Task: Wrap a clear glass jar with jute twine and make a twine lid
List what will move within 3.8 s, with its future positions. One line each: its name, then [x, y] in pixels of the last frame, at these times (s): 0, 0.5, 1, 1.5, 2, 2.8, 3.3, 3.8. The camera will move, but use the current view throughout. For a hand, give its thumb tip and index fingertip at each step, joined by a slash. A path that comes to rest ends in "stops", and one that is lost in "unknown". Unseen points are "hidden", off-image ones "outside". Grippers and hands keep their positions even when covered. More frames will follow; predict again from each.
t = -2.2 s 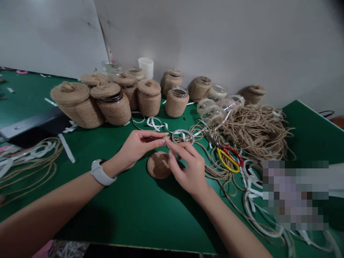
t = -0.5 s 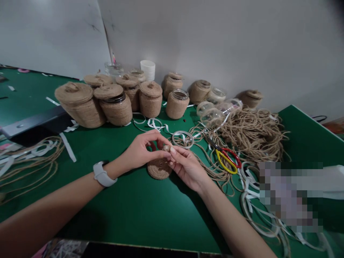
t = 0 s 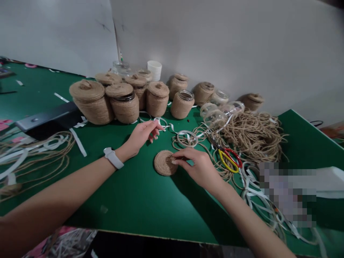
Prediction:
round twine lid: [166, 163] [164, 163] [164, 165] [163, 164] [167, 156] [183, 93] [188, 96] hidden
small twine knob: [173, 159] [167, 161] [166, 161] [166, 160] [170, 154] [184, 92] hidden hidden
right hand: [174, 159]/[171, 158] [170, 162]/[164, 164] [171, 160]/[168, 165] [167, 165]/[165, 154] [162, 164]/[169, 137] [178, 96]/[185, 87] [180, 101]/[190, 82] [175, 109]/[186, 95]

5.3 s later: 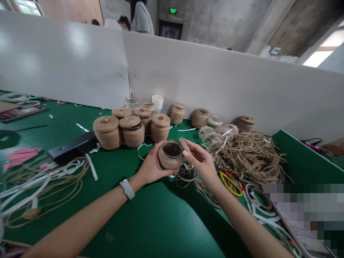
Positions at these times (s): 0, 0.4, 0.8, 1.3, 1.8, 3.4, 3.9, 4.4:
round twine lid: [184, 146] [169, 149] [171, 150] [195, 126] [182, 122] [185, 120] stops
small twine knob: hidden hidden [173, 143] hidden hidden [186, 117] stops
twine-wrapped jar: [170, 156] [166, 156] [168, 156] [183, 136] [179, 129] [184, 130] stops
white double-sided tape roll: [188, 171] [188, 171] [188, 171] [188, 171] [188, 171] [188, 171] [199, 171] [207, 173]
loose jute twine strand: [209, 193] [209, 193] [209, 193] [209, 193] [209, 193] [209, 193] [209, 170] [224, 193]
white tape backing scraps: [144, 150] [144, 150] [144, 150] [150, 152] [155, 154] hidden hidden hidden
right hand: [184, 152]/[182, 140] [169, 157]/[162, 147] [168, 160]/[165, 146] [182, 139]/[191, 120] [176, 132]/[184, 116] [210, 243]/[199, 226] [199, 179]/[197, 180] [211, 148]/[216, 142]

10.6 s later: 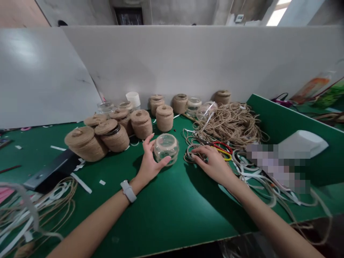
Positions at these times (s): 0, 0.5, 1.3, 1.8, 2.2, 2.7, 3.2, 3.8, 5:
white double-sided tape roll: [196, 153] [191, 154] [196, 133] [187, 137] [169, 154] [157, 172] [157, 157] [164, 173] [158, 169]
loose jute twine strand: [213, 169] [213, 169] [198, 159] [204, 166] stops
left hand: [170, 155]/[154, 135] [148, 135]/[162, 142] [153, 141]/[156, 134] [162, 153]/[154, 135] [141, 144]/[162, 157] [152, 152]/[157, 171] [143, 143]/[140, 156] [150, 156]/[147, 183] [147, 161]/[143, 181]
right hand: [194, 154]/[191, 153] [187, 158]/[187, 154] [193, 127]/[193, 131] [183, 151]/[176, 149] [169, 159]/[162, 160] [162, 172]/[159, 177] [177, 167]/[178, 147] [168, 171]/[170, 177] [168, 170]/[160, 164]

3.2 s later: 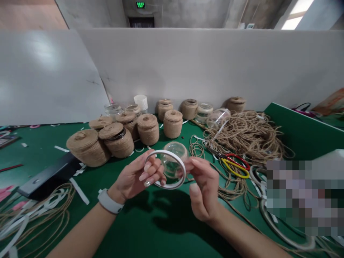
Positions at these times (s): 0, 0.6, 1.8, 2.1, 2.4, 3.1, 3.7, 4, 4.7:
white double-sided tape roll: [167, 170] [173, 188] [167, 183] [171, 184] [174, 185] [178, 188] [178, 185] [178, 186] [178, 189]
left hand: [152, 154]/[147, 170] [159, 170]/[153, 202] [156, 175]/[148, 199] [168, 182]/[168, 198] [161, 180]/[160, 198] [170, 187]/[166, 207] [171, 178]/[166, 196] [173, 181]/[167, 197] [170, 191]/[176, 202]
right hand: [191, 187]/[194, 162] [179, 189]/[181, 197] [180, 188]/[169, 179] [178, 188]/[168, 172] [182, 185]/[176, 183] [183, 182]/[177, 182] [180, 177]/[180, 186] [177, 183]/[177, 181] [180, 184]/[176, 185]

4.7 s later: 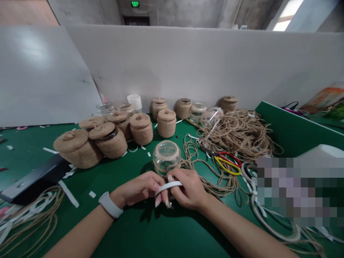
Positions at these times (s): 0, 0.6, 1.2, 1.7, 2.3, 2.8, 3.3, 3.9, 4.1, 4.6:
white double-sided tape roll: [169, 188] [169, 191] [168, 190] [185, 201] [159, 198] [182, 188] [197, 174] [200, 158] stops
loose jute twine strand: [214, 183] [205, 169] [196, 146] stops
left hand: [161, 190]/[167, 201] [160, 194]/[171, 195] [158, 193]/[171, 190] [155, 187]/[165, 175] [161, 173]/[164, 178] [166, 171]/[165, 167] [161, 164]/[162, 165] [159, 159]/[158, 159] [159, 158]/[157, 159] [158, 159]/[153, 152]
right hand: [171, 183]/[168, 184] [187, 174]/[183, 164] [190, 180]/[175, 166] [190, 179]/[185, 172] [163, 209]/[161, 196] [173, 199]/[169, 213] [183, 178]/[185, 189] [185, 163]/[190, 171] [184, 160]/[190, 167] [184, 159]/[190, 167]

